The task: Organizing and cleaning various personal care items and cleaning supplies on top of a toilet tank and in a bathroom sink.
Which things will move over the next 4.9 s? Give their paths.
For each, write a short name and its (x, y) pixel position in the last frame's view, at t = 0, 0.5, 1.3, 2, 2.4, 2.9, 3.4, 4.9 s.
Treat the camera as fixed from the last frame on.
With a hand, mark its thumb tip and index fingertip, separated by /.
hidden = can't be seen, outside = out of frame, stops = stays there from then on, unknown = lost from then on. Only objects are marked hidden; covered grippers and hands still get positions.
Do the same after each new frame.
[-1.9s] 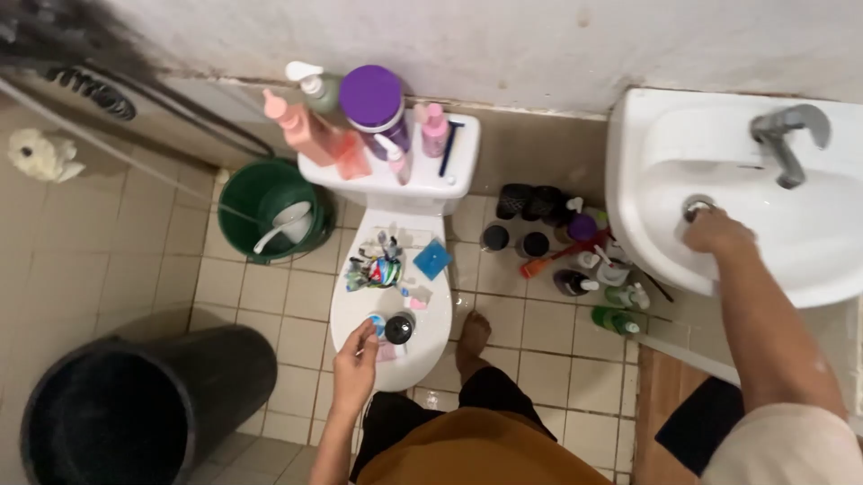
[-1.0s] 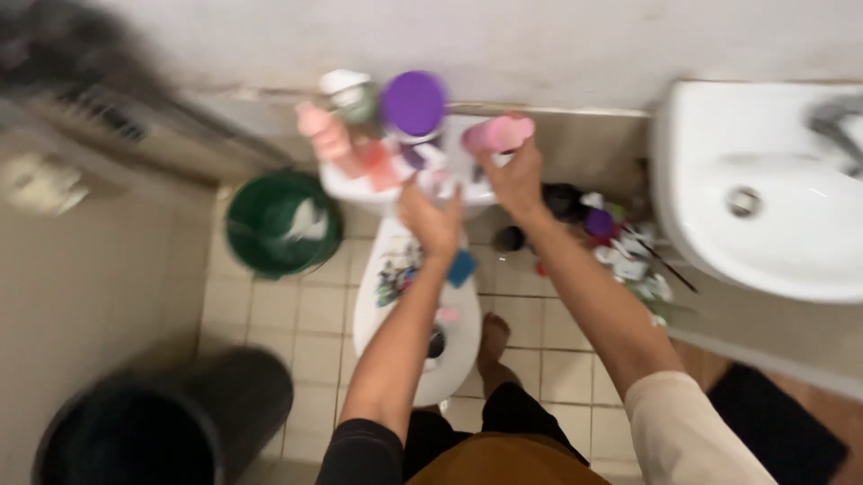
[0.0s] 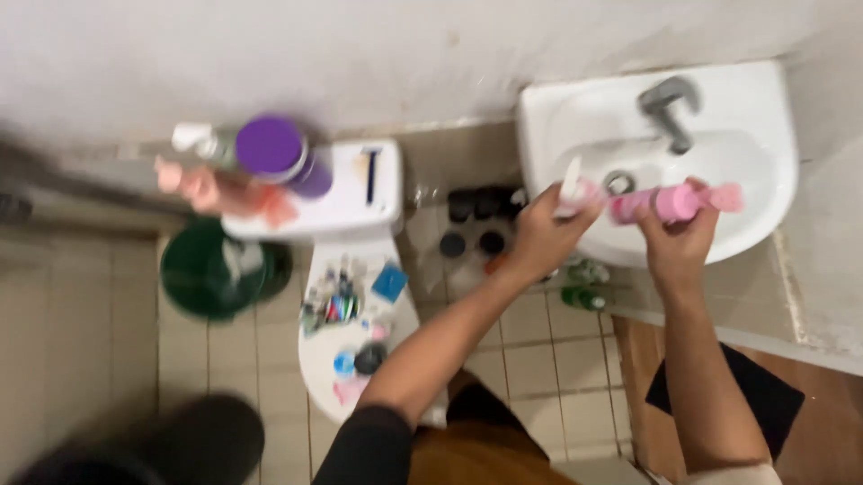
bright pink pump bottle: (672, 203) (552, 196) (625, 238) (639, 188) (623, 162) (634, 164) stops
small pale pink bottle with white pump: (577, 195) (502, 215) (588, 207) (610, 181) (604, 163) (607, 195) stops
dark blue razor: (371, 174) (371, 174) (371, 174) (371, 174) (371, 174) (371, 174) (370, 146) (586, 198)
left hand: (598, 205)/(585, 199) (513, 229)/(506, 187) (610, 217)/(592, 183) (626, 189)/(610, 186) (621, 198)/(592, 165) (520, 212)/(522, 187) (305, 247)/(295, 231) (318, 142)/(260, 154)
right hand: (642, 204)/(689, 183) (533, 232)/(529, 186) (595, 263)/(592, 218) (620, 210)/(626, 180) (616, 184)/(636, 153) (599, 184)/(601, 173) (364, 170)/(373, 155) (598, 200)/(592, 202)

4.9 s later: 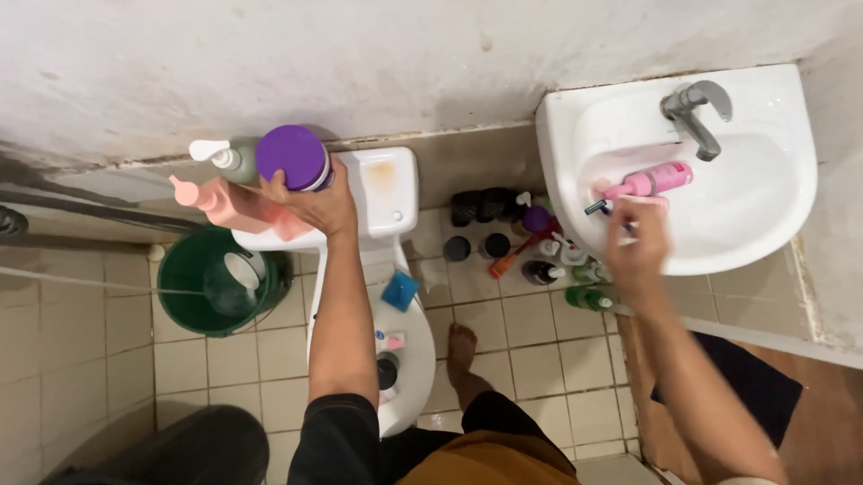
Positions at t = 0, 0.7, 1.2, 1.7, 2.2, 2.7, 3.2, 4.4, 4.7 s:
large purple tub: (295, 162) (339, 185) (715, 226) (673, 217) (634, 212) stops
peach pump bottle: (228, 205) (228, 205) (228, 205) (228, 205) (228, 205) (224, 190) (236, 189) (617, 183) (631, 181)
grey-green pump bottle: (237, 159) (237, 159) (237, 159) (237, 159) (237, 159) (237, 151) (223, 155) (708, 204) (743, 201)
left hand: (331, 155)/(274, 170) (353, 189)/(309, 191) (716, 251)/(727, 189) (660, 263)/(659, 182) (291, 232)/(257, 224) (241, 216)/(172, 198) (245, 212)/(208, 199) (637, 212)/(635, 166) (644, 204)/(653, 161)
right hand: (619, 211)/(613, 214) (325, 212)/(335, 139) (690, 245)/(776, 206) (654, 238)/(693, 205) (381, 228)/(382, 203) (247, 182)/(240, 129) (210, 189)/(232, 144) (682, 217)/(765, 187) (725, 202)/(799, 186)

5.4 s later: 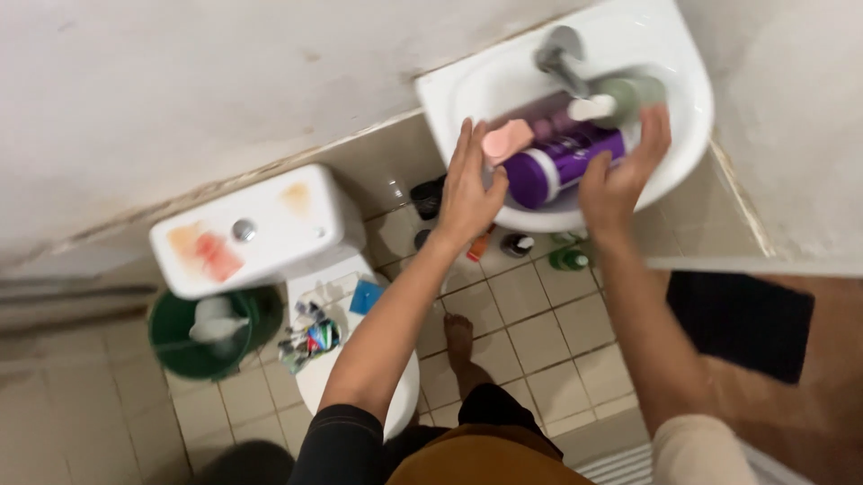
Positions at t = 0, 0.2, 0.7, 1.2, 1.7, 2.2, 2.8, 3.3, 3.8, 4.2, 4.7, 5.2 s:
translucent red packet: (216, 256) (216, 256) (216, 256) (219, 257) (271, 240) (604, 177) (592, 179) (587, 187) (582, 194) stops
left hand: (500, 172)/(482, 122) (453, 190)/(430, 146) (251, 291)/(230, 267) (198, 342)/(186, 325) (252, 276)/(241, 254) (327, 238)/(308, 224) (460, 243)/(466, 228) (524, 201)/(528, 199) (333, 362)/(333, 341) outside/(223, 482) outside (276, 461)/(282, 447)
right hand: (607, 161)/(646, 111) (499, 181)/(502, 150) (232, 255)/(209, 244) (219, 258)/(210, 252) (253, 254)/(248, 235) (589, 174)/(602, 165) (584, 178)/(588, 166) (577, 185)/(591, 171) (472, 273)/(476, 271) (315, 393)/(304, 374) (230, 428)/(215, 427) (362, 363)/(359, 358)

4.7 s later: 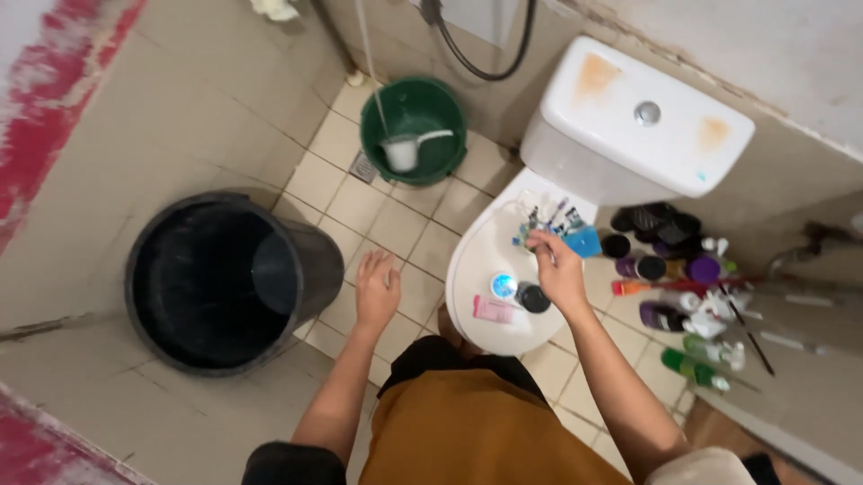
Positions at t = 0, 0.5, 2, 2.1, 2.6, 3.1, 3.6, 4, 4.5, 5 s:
white cup of toothbrushes and toothpaste: (543, 225) (543, 225) (540, 236) (548, 233) (834, 300) outside outside outside outside outside
small white bottle with pink pump: (562, 278) (559, 280) (564, 277) (583, 280) outside outside outside outside outside hidden
left hand: (394, 270)/(393, 257) (469, 290)/(473, 283) (515, 252)/(523, 252) (520, 250)/(527, 251) (762, 311)/(805, 319) outside outside outside outside (671, 231)/(687, 219)
right hand: (540, 246)/(531, 234) (577, 289)/(578, 283) (558, 275)/(569, 263) (574, 275)/(585, 264) outside outside outside outside outside (842, 306)/(854, 293)

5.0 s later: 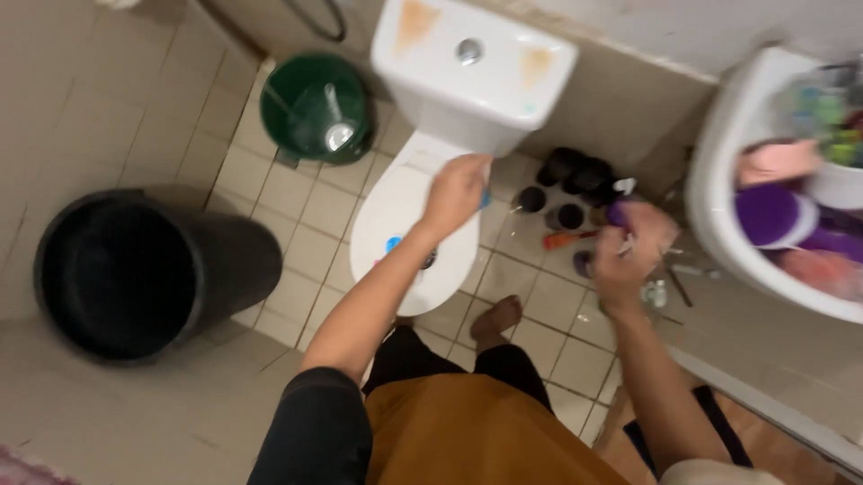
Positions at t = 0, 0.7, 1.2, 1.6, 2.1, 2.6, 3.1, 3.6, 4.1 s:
small white jar with blue lid: (394, 245) (397, 247) (437, 224) (763, 267) (849, 238) stops
dark bottle with black cap: (427, 259) (417, 256) (498, 248) (859, 279) outside outside stops
flat pink tube: (395, 277) (395, 277) (395, 277) (395, 277) (395, 277) (395, 277) (395, 277) (386, 277) (423, 254)
left hand: (478, 174)/(490, 159) (398, 263)/(408, 239) (442, 242)/(451, 211) (759, 291)/(796, 241) (831, 264)/(857, 229) (821, 266)/(844, 229) (534, 229)/(539, 193) (338, 292)/(337, 274) (386, 276)/(391, 258)
right hand: (616, 226)/(620, 210) (403, 267)/(413, 242) (485, 260)/(514, 236) (828, 284)/outside (848, 275)/outside (810, 275)/outside (593, 226)/(653, 213) (404, 294)/(401, 264) (427, 277)/(440, 271)

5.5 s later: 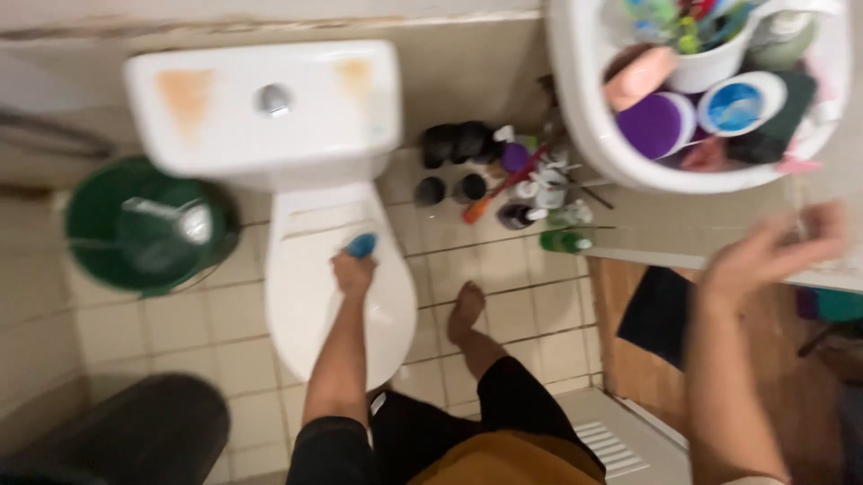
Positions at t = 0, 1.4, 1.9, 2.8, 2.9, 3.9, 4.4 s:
blue sponge: (360, 247) (250, 186) (246, 231) (319, 277) (327, 294) (339, 311) (339, 311)
left hand: (372, 260)/(351, 258) outside outside outside (55, 258)/(59, 261) (379, 345)/(365, 332) (435, 300)/(426, 283)
right hand: (790, 218)/(827, 211) (230, 193)/(220, 184) (191, 235)/(209, 227) (275, 289)/(312, 274) (285, 304)/(328, 285) (545, 349)/(552, 339) (585, 290)/(588, 283)

